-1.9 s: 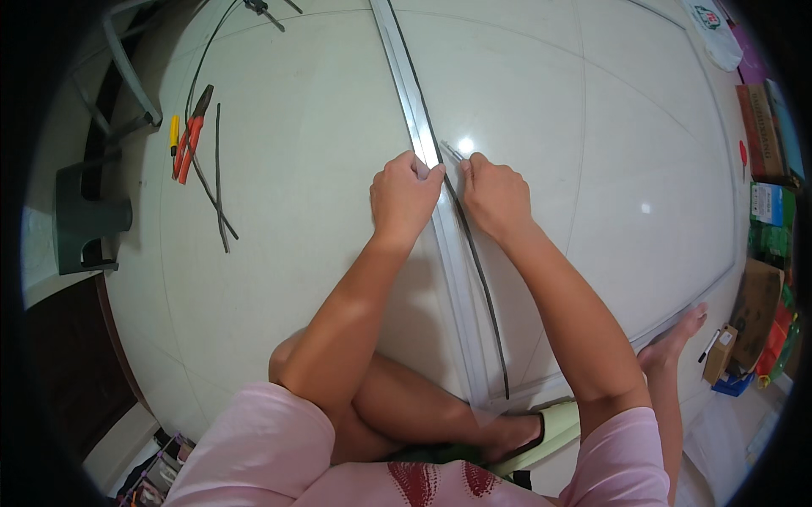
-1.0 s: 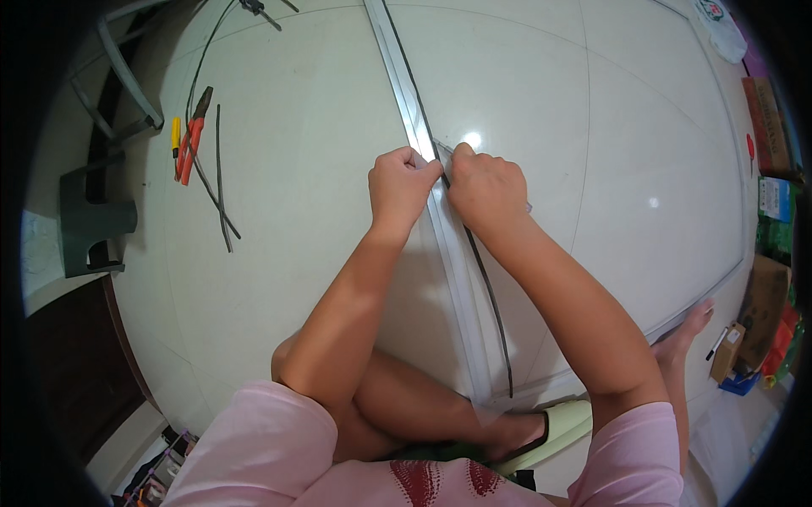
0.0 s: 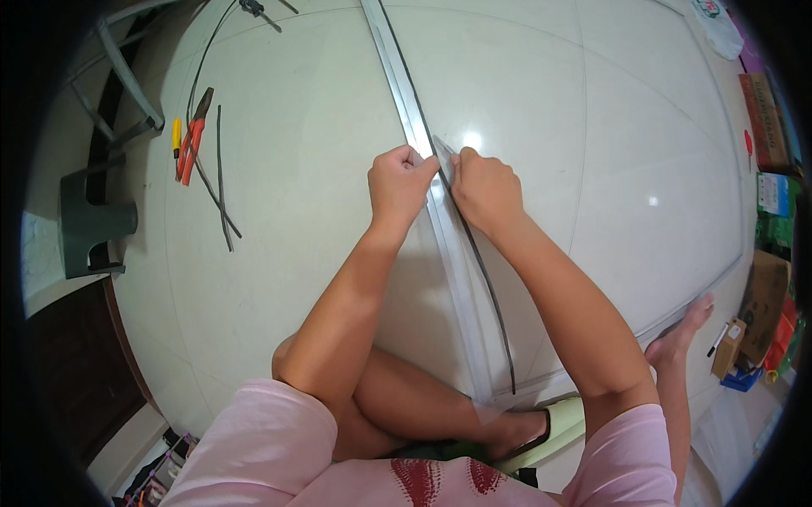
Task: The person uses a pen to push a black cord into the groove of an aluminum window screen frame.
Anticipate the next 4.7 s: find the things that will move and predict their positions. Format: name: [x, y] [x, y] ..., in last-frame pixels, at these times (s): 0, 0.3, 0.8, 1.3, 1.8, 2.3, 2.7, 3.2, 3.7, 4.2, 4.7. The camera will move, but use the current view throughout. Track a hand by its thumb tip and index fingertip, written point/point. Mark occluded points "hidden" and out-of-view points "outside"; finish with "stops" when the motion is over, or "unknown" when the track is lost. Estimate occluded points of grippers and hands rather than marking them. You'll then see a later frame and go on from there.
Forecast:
silver and purple pen: [449, 152] [446, 149] [454, 164] [451, 168] [445, 166] [453, 177] [452, 177] [445, 171] [513, 298] [454, 283] [491, 271]
long black cord: [444, 181] [443, 180] [445, 184] [444, 187] [444, 187] [446, 190] [444, 192] [442, 194] [444, 204] [444, 145] [431, 193]
aluminum window screen frame: [591, 166] [591, 166] [591, 166] [591, 166] [591, 166] [591, 166] [591, 166] [591, 166] [598, 190] [619, 175] [604, 203]
left hand: [430, 164]/[419, 178] [430, 164]/[420, 179] [432, 166]/[421, 177] [433, 167]/[422, 177] [433, 170]/[422, 179] [434, 173]/[421, 179] [431, 176]/[420, 181] [436, 173]/[419, 181] [440, 222]/[414, 226] [433, 146]/[407, 143] [426, 194]/[411, 203]
right hand: [459, 169]/[467, 176] [458, 167]/[464, 169] [461, 175]/[470, 186] [458, 175]/[467, 187] [462, 194]/[465, 194] [461, 191]/[471, 197] [464, 198]/[472, 200] [464, 197]/[467, 194] [500, 319]/[518, 311] [454, 298]/[468, 294] [495, 298]/[489, 273]

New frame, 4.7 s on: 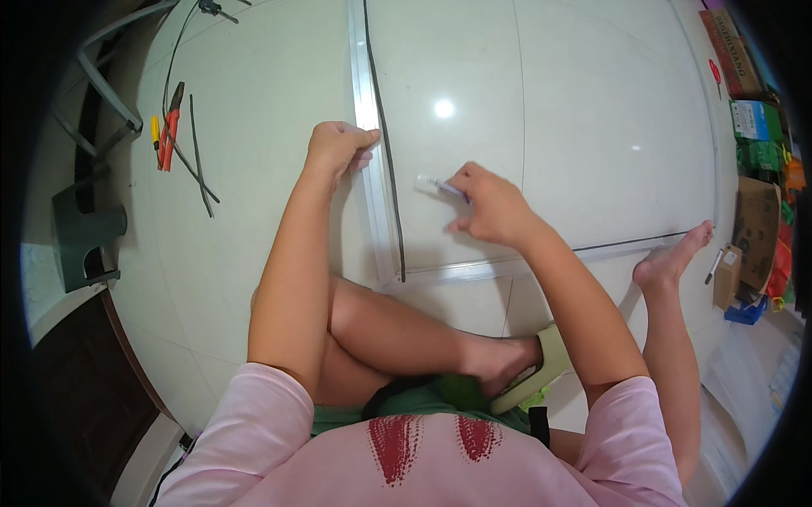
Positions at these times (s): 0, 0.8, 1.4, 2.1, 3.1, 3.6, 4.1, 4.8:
silver and purple pen: [452, 191] [405, 79] [404, 84] [399, 91] [392, 68] [395, 62] [383, 59] [389, 67]
long black cord: [383, 127] [387, 93] [382, 102] [382, 90] stops
aluminum window screen frame: [556, 117] [557, 82] [539, 82] stops
left hand: [378, 128]/[366, 140] [389, 153]/[374, 161] [372, 103]/[364, 117] [376, 72]/[365, 51] [378, 73]/[375, 65] stops
right hand: [460, 217]/[450, 194] [385, 86]/[394, 89] [387, 97]/[393, 106] [381, 94]/[396, 103] [404, 74]/[389, 55] [407, 72]/[390, 50] [401, 74]/[387, 49] [398, 73]/[390, 57]

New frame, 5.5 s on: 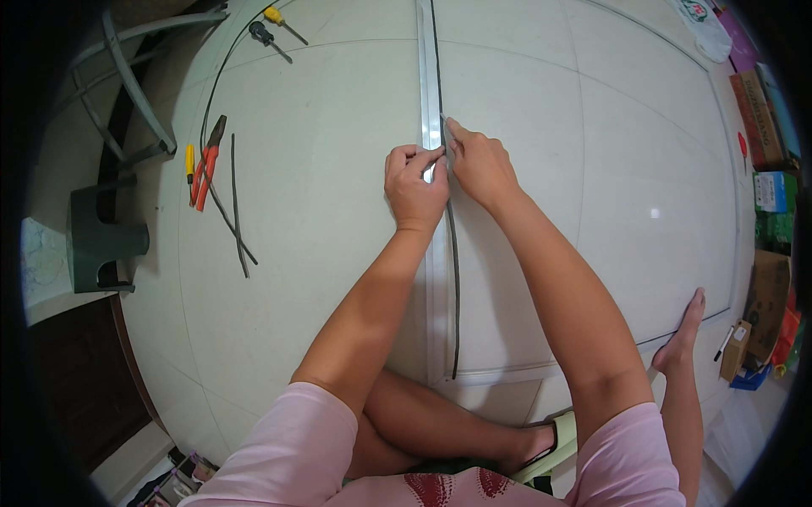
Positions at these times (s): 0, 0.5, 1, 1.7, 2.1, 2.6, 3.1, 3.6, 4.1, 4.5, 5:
silver and purple pen: [450, 143] [448, 153] [461, 162] [455, 166] [455, 172] [467, 169] [451, 175] [458, 167] [455, 171] [454, 175] [447, 169]
long black cord: [448, 177] [447, 181] [452, 187] [451, 192] [451, 193] [451, 195] [450, 192] [450, 192] [448, 201] [448, 189] [450, 193]
left hand: [439, 160]/[439, 152] [438, 163]/[436, 157] [439, 156]/[435, 152] [447, 185]/[435, 166] [445, 186]/[440, 165] [445, 186]/[441, 167] stops
right hand: [455, 144]/[452, 124] [454, 167]/[452, 140] [470, 172]/[462, 149] [465, 178]/[457, 151] [463, 188]/[458, 155] [471, 187]/[465, 155] [456, 186]/[452, 157] [469, 179]/[460, 150] [460, 185]/[448, 153] [464, 191]/[456, 157] [467, 197]/[456, 155]

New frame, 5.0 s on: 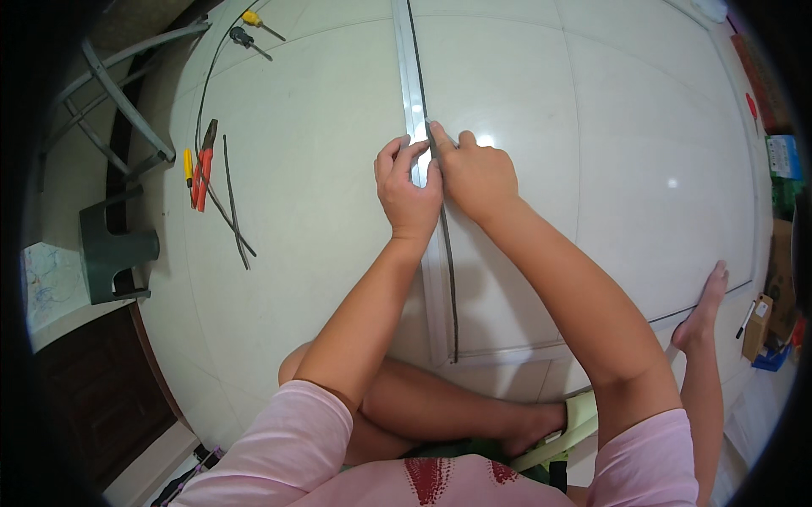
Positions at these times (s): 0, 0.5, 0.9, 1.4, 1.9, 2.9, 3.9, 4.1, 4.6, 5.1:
silver and purple pen: [433, 142] [437, 149] [443, 154] [441, 157] [444, 155] [447, 166] [436, 174] [443, 168] [444, 162] [456, 151]
left hand: [432, 164]/[426, 146] [436, 162]/[427, 148] [435, 161]/[427, 151] [434, 161]/[426, 152] [429, 157]/[420, 147] [432, 163]/[416, 149] [427, 191]/[403, 175] [426, 184]/[407, 178] [434, 163]/[424, 152] [437, 161]/[428, 153]
right hand: [457, 169]/[441, 127] [463, 172]/[442, 132] [465, 177]/[445, 138] [461, 175]/[443, 139] [462, 173]/[447, 138] [464, 187]/[445, 152] [456, 198]/[444, 154] [456, 185]/[446, 152] [454, 171]/[445, 140] [460, 161]/[453, 135]

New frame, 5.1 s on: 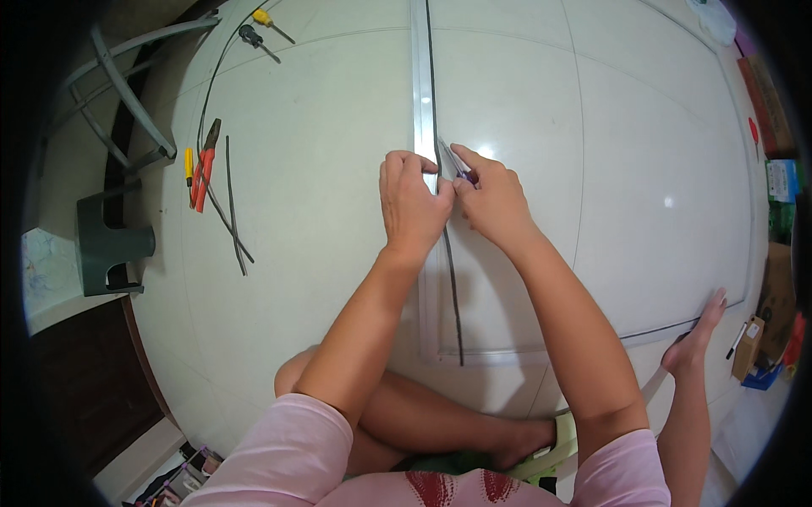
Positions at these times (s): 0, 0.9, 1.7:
silver and purple pen: [461, 171] [445, 170] [445, 176]

